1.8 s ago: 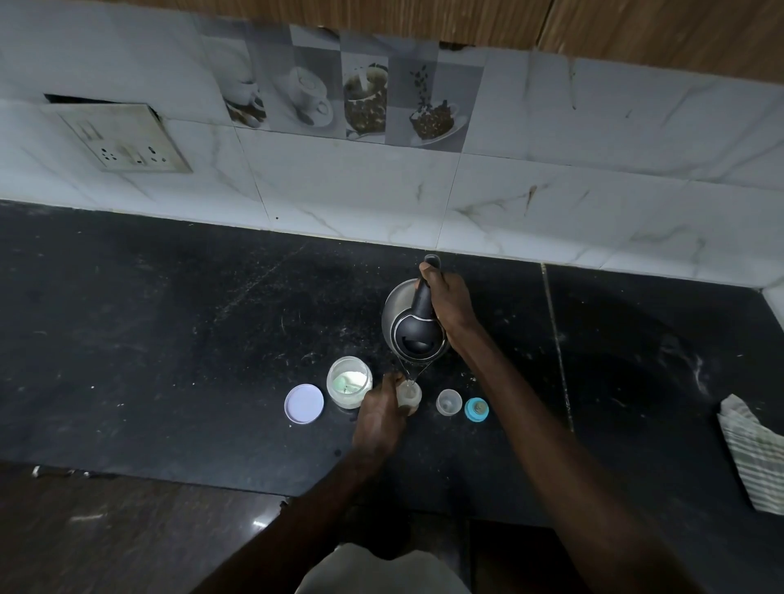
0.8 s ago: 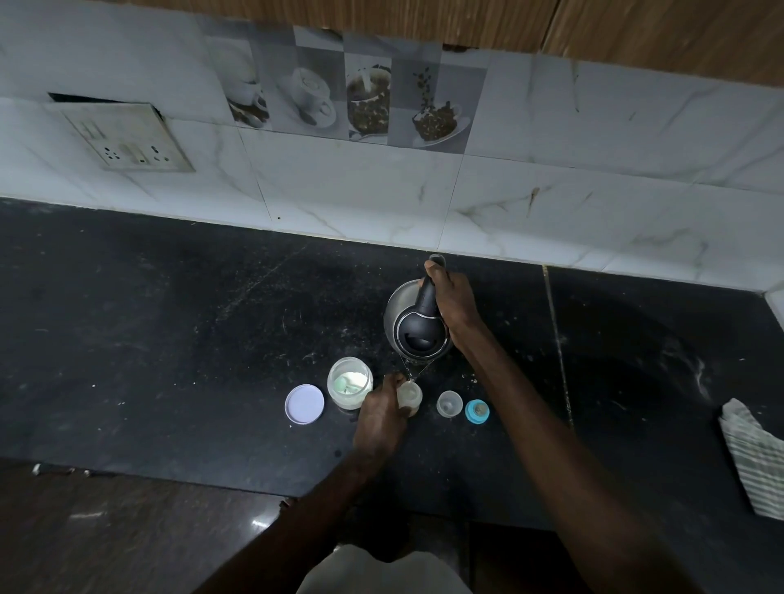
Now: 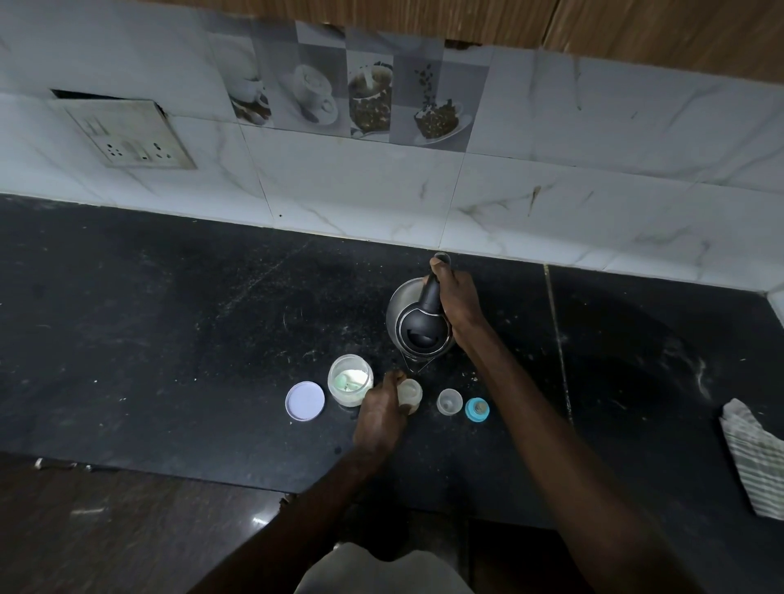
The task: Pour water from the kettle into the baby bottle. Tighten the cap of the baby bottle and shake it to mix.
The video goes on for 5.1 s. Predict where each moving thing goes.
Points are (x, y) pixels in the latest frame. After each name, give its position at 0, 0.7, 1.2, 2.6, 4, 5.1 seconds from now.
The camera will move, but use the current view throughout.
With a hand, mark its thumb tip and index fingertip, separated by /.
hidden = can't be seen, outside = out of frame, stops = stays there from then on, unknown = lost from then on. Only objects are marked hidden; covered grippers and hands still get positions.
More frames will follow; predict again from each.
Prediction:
steel electric kettle: (420, 317) (417, 318) (421, 314) (393, 279) (391, 286) (391, 286)
right hand: (432, 260)/(427, 291) (426, 262)/(423, 292) (434, 256)/(427, 284) (397, 209)/(399, 229) (446, 299)/(441, 304) (444, 418)/(442, 387)

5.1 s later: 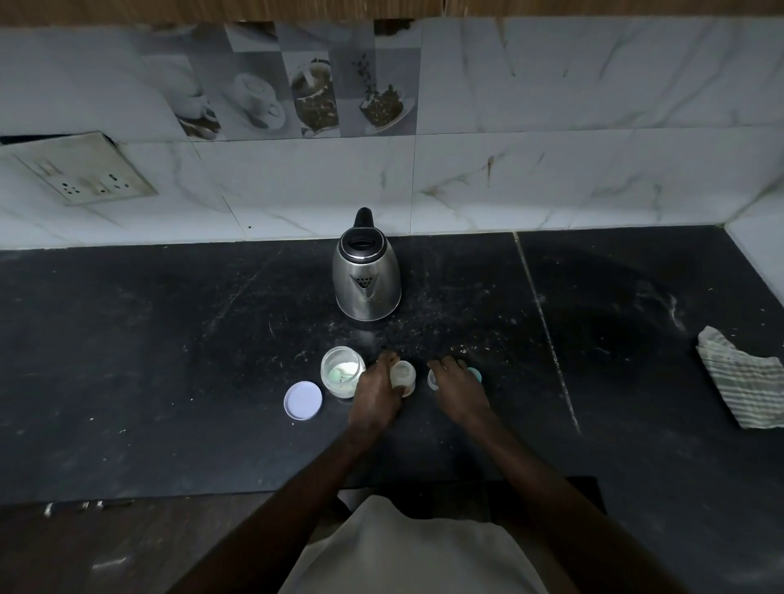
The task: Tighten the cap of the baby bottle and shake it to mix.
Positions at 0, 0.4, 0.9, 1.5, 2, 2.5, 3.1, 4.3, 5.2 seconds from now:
blue bottle ring with nipple: (473, 376) (473, 376) (472, 378) (472, 381) (403, 351) (403, 363) (400, 374) stops
left hand: (404, 392)/(395, 357) (403, 392)/(396, 357) (404, 391)/(397, 357) (404, 392)/(397, 358) (404, 391)/(395, 360) (403, 387)/(394, 363) (413, 394)/(400, 371) stops
right hand: (439, 392)/(432, 363) (438, 392)/(433, 360) (468, 383)/(466, 358) (475, 377)/(478, 362) (403, 363)/(415, 331) (413, 380)/(408, 359) (411, 387)/(392, 360) (403, 374)/(401, 362) (400, 369)/(405, 364)

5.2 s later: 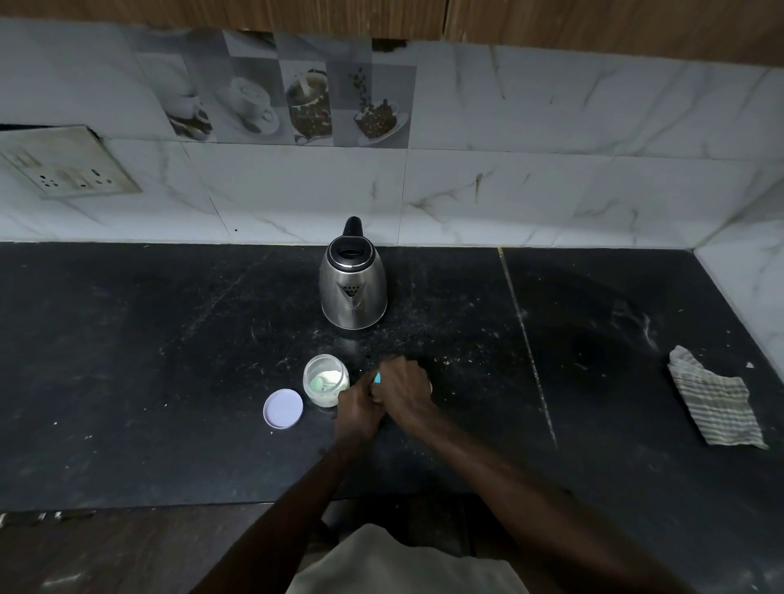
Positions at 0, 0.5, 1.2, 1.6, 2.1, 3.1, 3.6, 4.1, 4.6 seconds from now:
clear dome bottle cap: (419, 389) (419, 389) (410, 350) (390, 353) (414, 389) (414, 390) (414, 391) (392, 361) (386, 383)
right hand: (383, 379)/(388, 374) (436, 375)/(438, 352) (401, 351)/(415, 337) (389, 366)/(392, 328) (415, 396)/(415, 374) (385, 392)/(384, 373) (424, 404)/(408, 377) (400, 369)/(394, 359) (399, 393)/(379, 379)

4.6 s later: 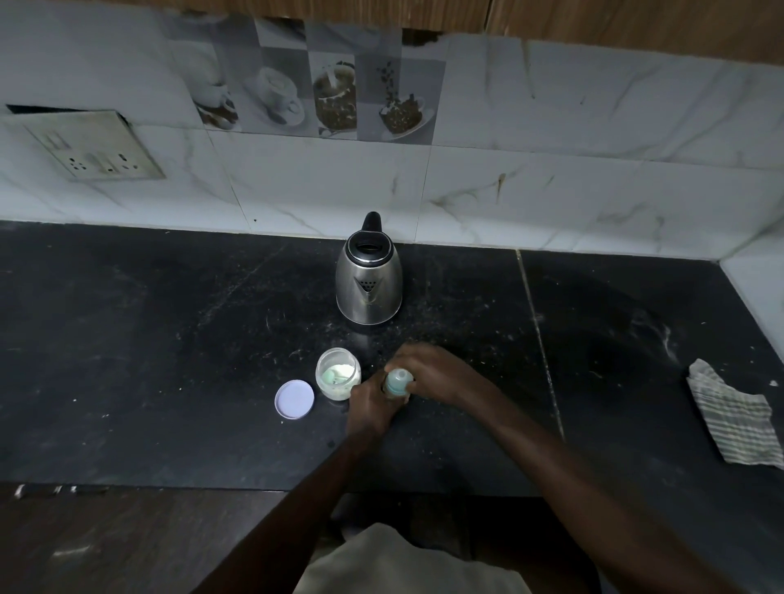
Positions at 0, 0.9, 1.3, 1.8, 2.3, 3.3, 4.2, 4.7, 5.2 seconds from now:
clear baby bottle: (396, 394) (394, 395) (395, 392) (389, 391) (408, 391) (392, 378) (412, 349) (405, 357) (396, 375)
blue bottle ring with nipple: (398, 385) (396, 382) (395, 377) (393, 382) (403, 362) (407, 346) (435, 327) (426, 332) (415, 349)
clear dome bottle cap: (399, 380) (397, 376) (395, 372) (393, 377) (401, 347) (414, 332) (446, 314) (437, 319) (426, 335)
left hand: (408, 395)/(401, 383) (410, 395)/(399, 374) (409, 397)/(402, 377) (402, 389)/(400, 371) (414, 390)/(390, 369) (372, 358)/(388, 367) (338, 340)/(354, 350) stops
right hand: (412, 390)/(392, 375) (396, 386)/(402, 353) (389, 387)/(406, 364) (380, 392)/(382, 339) (402, 387)/(413, 330) (376, 381)/(415, 319) (397, 352)/(461, 305) (391, 354)/(452, 305) (384, 368)/(441, 321)

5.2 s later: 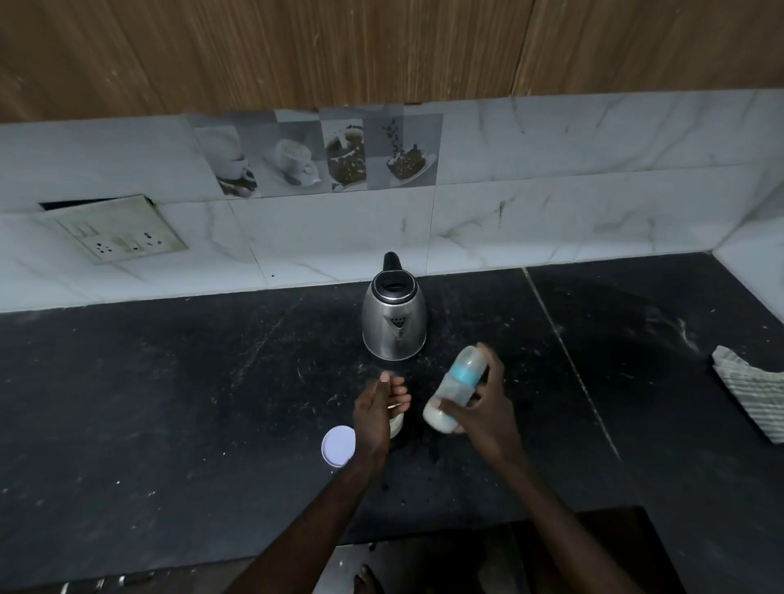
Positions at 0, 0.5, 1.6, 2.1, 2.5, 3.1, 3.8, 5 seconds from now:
clear baby bottle: (450, 403) (439, 392) (445, 377) (445, 373) (426, 392) (448, 386) (438, 388) (430, 390)
blue bottle ring with nipple: (463, 375) (457, 366) (470, 352) (472, 349) (448, 365) (476, 367) (466, 366) (443, 363)
clear dome bottle cap: (472, 360) (467, 353) (481, 340) (484, 337) (458, 353) (490, 356) (479, 355) (454, 348)
left hand: (385, 377)/(402, 385) (390, 372)/(416, 380) (382, 367)/(410, 380) (378, 364)/(406, 370) (388, 366)/(417, 368) (386, 366)/(417, 369) (385, 363)/(417, 367) (390, 368)/(429, 377)
right hand: (436, 398)/(483, 344) (432, 387)/(479, 341) (431, 378)/(484, 333) (435, 368)/(494, 329) (423, 382)/(479, 339) (437, 383)/(503, 346) (428, 385)/(492, 344) (424, 392)/(464, 336)

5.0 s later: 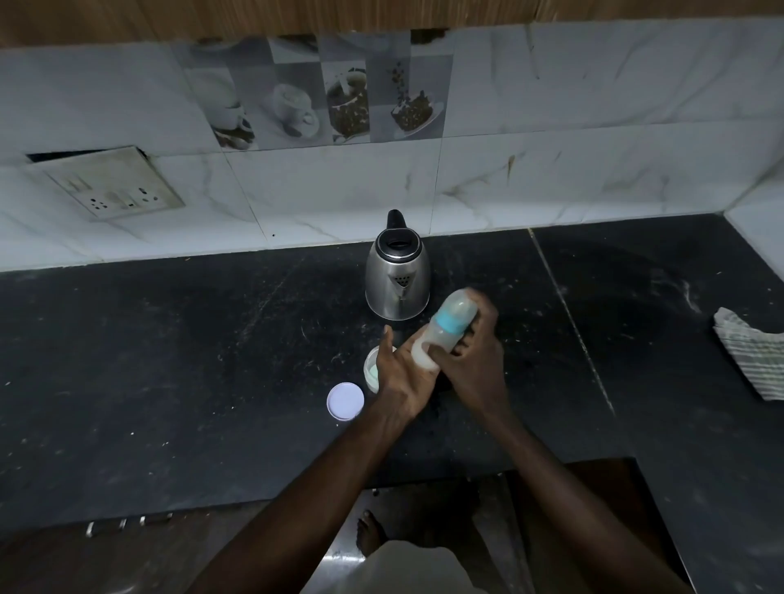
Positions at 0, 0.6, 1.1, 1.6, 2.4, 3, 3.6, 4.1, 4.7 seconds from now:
clear baby bottle: (435, 347) (442, 332) (428, 339) (434, 346) (443, 337) (434, 339) (407, 364) (417, 353) (412, 379)
blue bottle ring with nipple: (448, 321) (466, 312) (448, 316) (455, 320) (470, 313) (461, 316) (417, 334) (439, 327) (422, 350)
clear dome bottle cap: (459, 306) (480, 299) (460, 301) (467, 305) (485, 300) (474, 302) (424, 317) (450, 313) (429, 332)
left hand: (395, 327)/(433, 336) (391, 331)/(426, 337) (383, 336)/(421, 340) (389, 337)/(424, 342) (384, 337)/(424, 344) (384, 335)/(426, 341) (377, 339)/(418, 343) (371, 350)/(411, 355) (388, 351)/(415, 359)
right hand: (429, 349)/(471, 293) (430, 339)/(483, 288) (420, 348)/(462, 291) (428, 350)/(473, 294) (433, 341)/(488, 290) (428, 340)/(483, 290) (403, 356)/(440, 297) (412, 353)/(460, 300) (406, 374)/(438, 312)

